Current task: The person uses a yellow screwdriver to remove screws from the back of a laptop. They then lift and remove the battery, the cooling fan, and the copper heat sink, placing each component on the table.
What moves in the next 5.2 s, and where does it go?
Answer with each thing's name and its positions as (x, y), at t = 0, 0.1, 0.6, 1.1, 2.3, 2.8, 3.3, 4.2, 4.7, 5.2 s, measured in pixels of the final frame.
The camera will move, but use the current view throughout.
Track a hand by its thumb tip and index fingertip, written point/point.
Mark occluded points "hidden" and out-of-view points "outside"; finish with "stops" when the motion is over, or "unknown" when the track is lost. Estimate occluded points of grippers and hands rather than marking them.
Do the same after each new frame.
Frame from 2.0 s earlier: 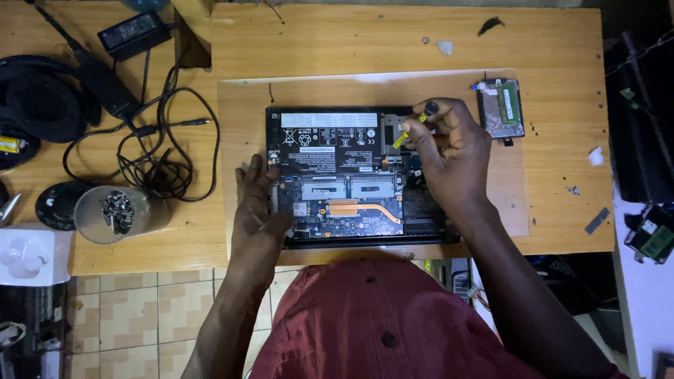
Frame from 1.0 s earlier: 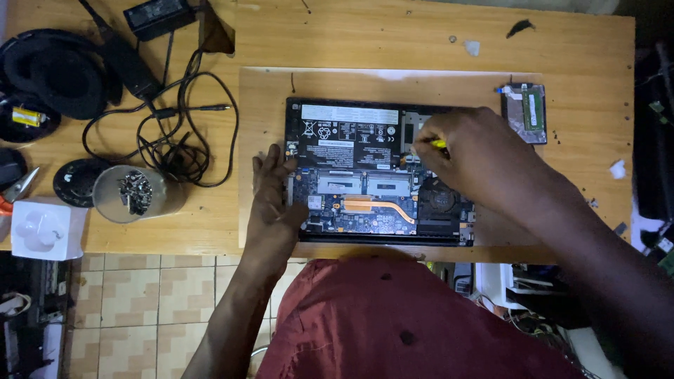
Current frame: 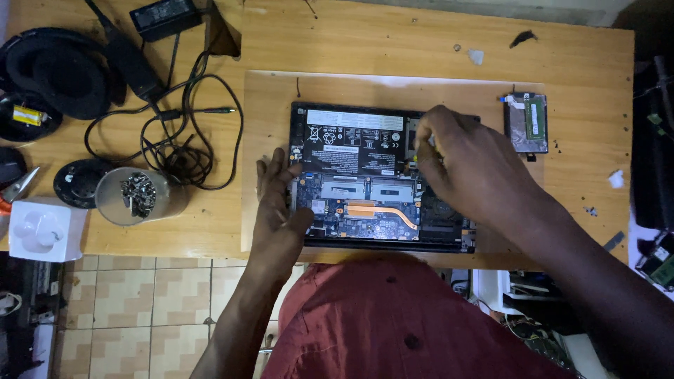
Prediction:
yellow screwdriver: (438, 154) (425, 153) (430, 153) (435, 153) (501, 184) (452, 173) (455, 154) (601, 184) (585, 177) (424, 158)
black laptop battery with white label: (354, 143) (354, 143) (354, 143) (354, 143) (364, 146) (372, 148) (374, 145) (551, 121) (536, 124) (523, 130)
left hand: (307, 216)/(303, 167) (307, 216)/(302, 167) (308, 217)/(301, 166) (394, 186)/(391, 117) (408, 185)/(414, 148) (412, 184)/(425, 114) (424, 195)/(402, 107) (314, 148)/(306, 127) (310, 170)/(286, 142) (302, 175)/(283, 151)
right hand: (421, 148)/(422, 136) (429, 136)/(430, 129) (431, 140)/(428, 133) (433, 147)/(432, 131) (511, 134)/(494, 158) (420, 159)/(417, 166) (426, 147)/(425, 150) (573, 165)/(571, 170) (553, 154)/(551, 176) (394, 165)/(396, 157)

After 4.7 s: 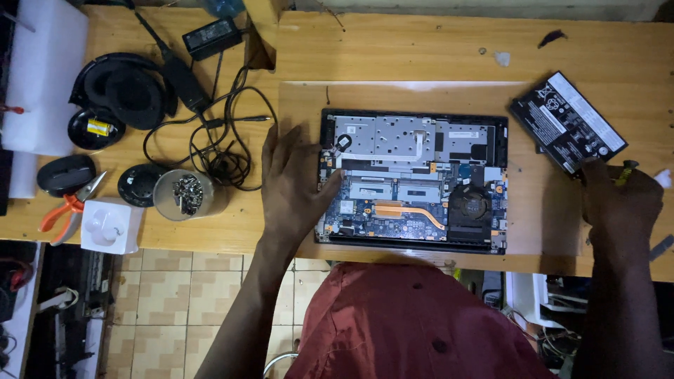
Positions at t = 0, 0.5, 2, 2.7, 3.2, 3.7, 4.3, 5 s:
yellow screwdriver: (623, 176) (450, 158) (334, 161) (339, 154) (329, 155) (330, 157) (346, 140) (352, 142)
left hand: (340, 171)/(317, 145) (332, 175)/(314, 153) (327, 175)/(307, 158) (327, 180)/(308, 159) (325, 179)/(306, 159) (324, 180)/(306, 159) (324, 179)/(310, 152) (325, 158)/(318, 151)
right hand: (587, 153)/(586, 176) (420, 165)/(423, 158) (335, 161)/(328, 157) (334, 163)/(327, 152) (329, 160)/(325, 145) (333, 163)/(322, 151) (341, 148)/(342, 138) (340, 147)/(342, 138)

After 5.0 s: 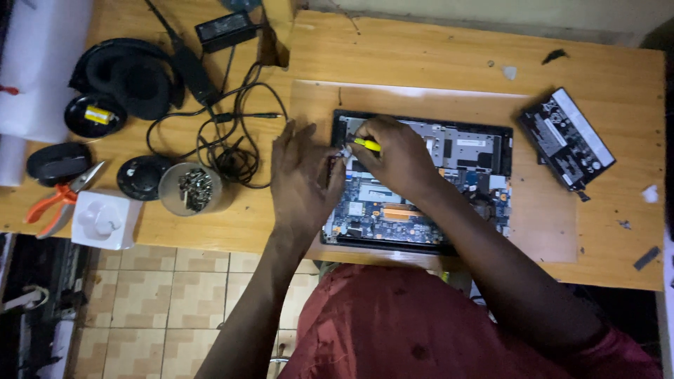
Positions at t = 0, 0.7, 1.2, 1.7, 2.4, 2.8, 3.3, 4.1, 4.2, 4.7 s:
yellow screwdriver: (368, 144) (364, 148) (347, 161) (339, 154) (336, 161) (341, 162) (345, 158) (395, 161) (386, 169) (401, 198)
left hand: (342, 159)/(335, 152) (333, 154)/(334, 149) (325, 165)/(325, 151) (324, 167)/(323, 154) (319, 172)/(325, 152) (320, 169)/(324, 153) (322, 168)/(325, 153) (342, 202)/(324, 178) (339, 204)/(324, 189) (324, 208)/(331, 197)
right hand: (355, 149)/(358, 140) (350, 153)/(346, 142) (354, 158)/(345, 146) (346, 151)/(336, 147) (344, 157)/(336, 140) (342, 164)/(333, 144) (344, 162)/(330, 137) (376, 158)/(383, 155) (371, 174)/(376, 166) (398, 194)/(393, 193)

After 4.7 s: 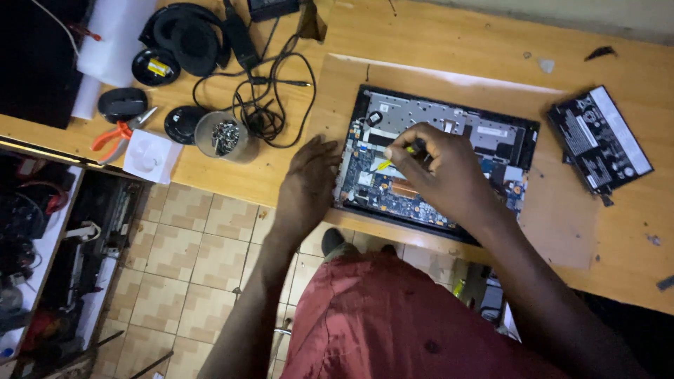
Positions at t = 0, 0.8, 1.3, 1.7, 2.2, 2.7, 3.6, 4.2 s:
yellow screwdriver: (398, 157) (339, 192) (338, 194) (331, 194) (322, 195) (323, 196) (326, 199) (353, 190)
left hand: (333, 169)/(341, 160) (325, 210)/(330, 168) (326, 208)/(328, 169) (322, 202)/(326, 191) (327, 202)/(323, 196) stops
right hand: (395, 152)/(391, 152) (339, 188)/(341, 183) (340, 190)/(341, 186) (311, 193)/(317, 190) (310, 195)/(315, 187) (312, 192)/(316, 191) (319, 189)/(323, 186) (353, 179)/(350, 177)

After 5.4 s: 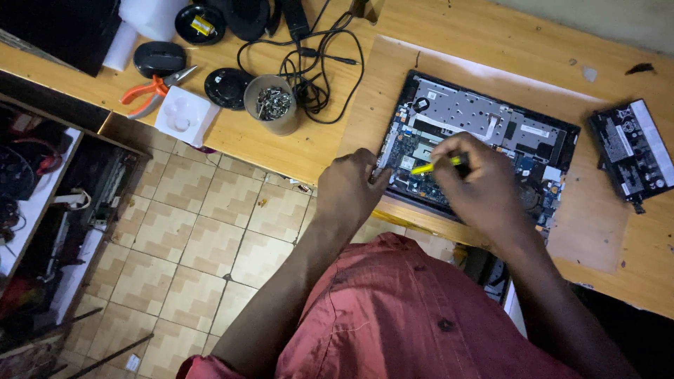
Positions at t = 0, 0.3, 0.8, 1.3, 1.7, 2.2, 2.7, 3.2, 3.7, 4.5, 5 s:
yellow screwdriver: (434, 166) (474, 162) (463, 168) (476, 157) (564, 184) (556, 180) (639, 213) (633, 220) (605, 190) (638, 231) (628, 219)
thin silver metal bracket: (386, 149) (386, 149) (415, 147) (451, 143) (564, 159) (539, 160) (638, 200) (634, 206) (603, 174) (643, 214) (634, 202)
left hand: (388, 173)/(372, 166) (379, 170)/(371, 177) (383, 170)/(375, 172) (441, 171)/(439, 176) (486, 111)/(505, 146) (582, 123)/(561, 142) (521, 98)/(533, 109) (510, 122)/(521, 125) (504, 118)/(517, 125) (488, 104)/(500, 116) (480, 104)/(493, 114)
right hand: (435, 156)/(432, 154) (490, 148)/(481, 150) (477, 145)/(464, 160) (445, 143)/(448, 161) (537, 161)/(531, 160) (533, 166)/(542, 157) (626, 199)/(616, 205) (618, 201)/(629, 200) (586, 176)/(594, 180) (604, 205)/(622, 208) (615, 201)/(629, 206)

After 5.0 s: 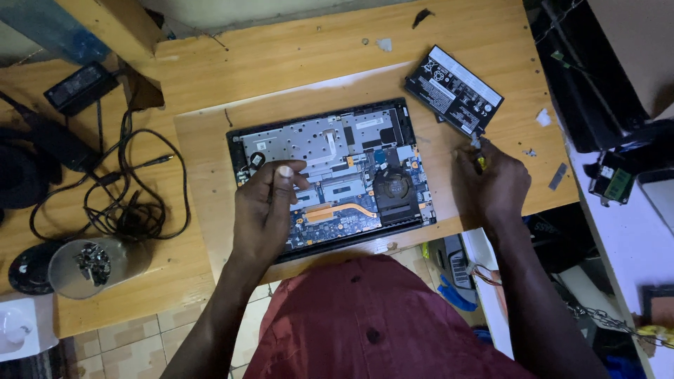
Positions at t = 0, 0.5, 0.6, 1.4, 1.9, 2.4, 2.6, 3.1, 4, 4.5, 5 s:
yellow screwdriver: (480, 161) (533, 160) (531, 155) (463, 91) (394, 168) (347, 177) (351, 174) (368, 165) (299, 180) (303, 181) (285, 178)
thin silver metal bracket: (476, 145) (539, 140) (535, 136) (480, 116) (438, 101) stops
left hand: (280, 171)/(304, 165) (295, 181)/(310, 174) (293, 179)/(308, 173) (292, 224)/(261, 191) (272, 229)/(241, 201) (239, 183)/(232, 172) (237, 184)/(233, 179) (225, 186)/(231, 177) (255, 203)/(249, 200) (257, 194)/(252, 181) (254, 213)/(251, 191)
right hand: (463, 152)/(475, 148) (521, 146)/(523, 158) (511, 142)/(512, 145) (452, 95)/(460, 88) (366, 170)/(366, 160) (334, 176)/(331, 166) (333, 171)/(334, 163) (346, 158)/(341, 164) (295, 167)/(291, 180) (302, 163)/(296, 180) (272, 183)/(268, 196)

